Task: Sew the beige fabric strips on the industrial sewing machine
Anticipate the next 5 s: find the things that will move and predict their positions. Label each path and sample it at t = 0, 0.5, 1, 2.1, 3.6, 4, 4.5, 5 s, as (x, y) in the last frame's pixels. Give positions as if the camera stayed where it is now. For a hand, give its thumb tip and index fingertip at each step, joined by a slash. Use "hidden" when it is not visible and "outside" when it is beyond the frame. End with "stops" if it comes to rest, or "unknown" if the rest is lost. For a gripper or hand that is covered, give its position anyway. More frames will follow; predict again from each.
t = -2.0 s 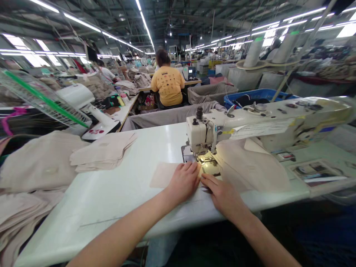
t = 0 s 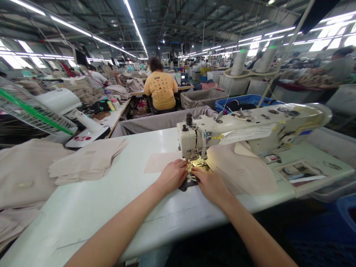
beige fabric strip: (166, 162) (165, 165) (190, 198) (186, 175) (183, 187) (166, 132) hidden hidden
beige fabric strip: (243, 171) (243, 171) (243, 171) (243, 171) (243, 171) (243, 171) (233, 172) (204, 202)
small dark thread snips: (196, 179) (198, 184) (201, 196) (203, 184) (206, 184) (207, 183) (253, 177) (216, 216)
left hand: (189, 171)/(189, 174) (186, 172)/(188, 165) (189, 193)/(192, 190) (188, 177)/(190, 166) (184, 196)/(187, 184) (162, 165)/(167, 151) (172, 168)/(176, 167) (177, 197)/(193, 186)
right hand: (200, 179)/(190, 174) (203, 186)/(192, 176) (200, 195)/(194, 191) (207, 187)/(201, 182) (207, 185)/(201, 180) (208, 184)/(201, 180) (244, 174)/(243, 179) (204, 215)/(204, 224)

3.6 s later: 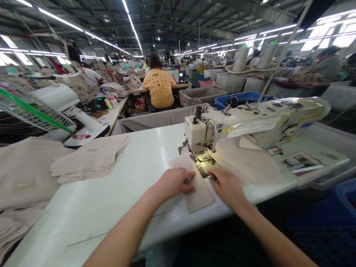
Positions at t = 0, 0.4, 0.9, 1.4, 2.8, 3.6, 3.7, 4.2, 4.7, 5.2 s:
beige fabric strip: (191, 180) (171, 127) hidden hidden hidden hidden hidden hidden hidden hidden
beige fabric strip: (248, 162) (248, 162) (239, 163) (215, 191) (186, 183) (183, 193) stops
small dark thread snips: (212, 177) (214, 175) (259, 168) (229, 204) (216, 182) (214, 188) (215, 188) (217, 189) stops
left hand: (193, 189)/(194, 178) (169, 160)/(172, 147) (179, 162)/(182, 161) (187, 190)/(203, 177) (164, 185)/(168, 195) (161, 195)/(158, 206) (161, 196)/(158, 206) (156, 197)/(155, 192) (156, 197)/(163, 196) (157, 196)/(163, 194)
right hand: (214, 178)/(208, 174) (215, 176)/(208, 173) (250, 165)/(249, 171) (217, 203)/(218, 212) (207, 182)/(209, 183) (203, 188)/(201, 186) (204, 188)/(202, 186) (204, 189)/(204, 187) stops

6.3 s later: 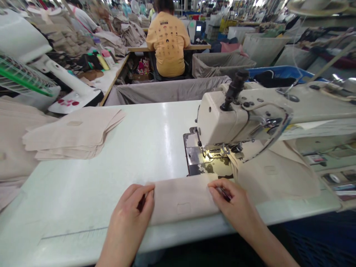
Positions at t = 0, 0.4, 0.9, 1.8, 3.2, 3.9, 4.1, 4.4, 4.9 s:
beige fabric strip: (183, 198) (182, 198) (187, 186) (192, 157) (191, 144) (190, 141) stops
small dark thread snips: (225, 194) (223, 192) (218, 195) (210, 187) (207, 171) stops
left hand: (152, 192)/(157, 190) (153, 192)/(157, 191) (157, 175)/(159, 176) (197, 146)/(200, 138) (202, 166)/(205, 166) (199, 163)/(205, 158) (199, 163)/(206, 158) (199, 162)/(205, 157) (197, 162)/(203, 154)
right hand: (213, 188)/(208, 190) (211, 187)/(208, 188) (215, 189)/(210, 187) (207, 183)/(206, 181) (206, 171)/(203, 162) stops

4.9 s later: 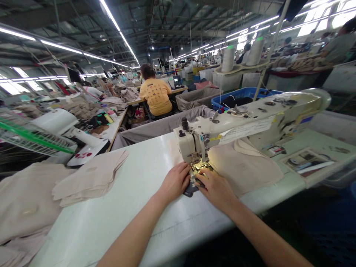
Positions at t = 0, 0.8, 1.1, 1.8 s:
beige fabric strip: (179, 160) (172, 194) (173, 193) (172, 191)
left hand: (189, 176)/(193, 169) (193, 185)/(195, 183) (195, 182)/(196, 178) (195, 183)/(196, 181)

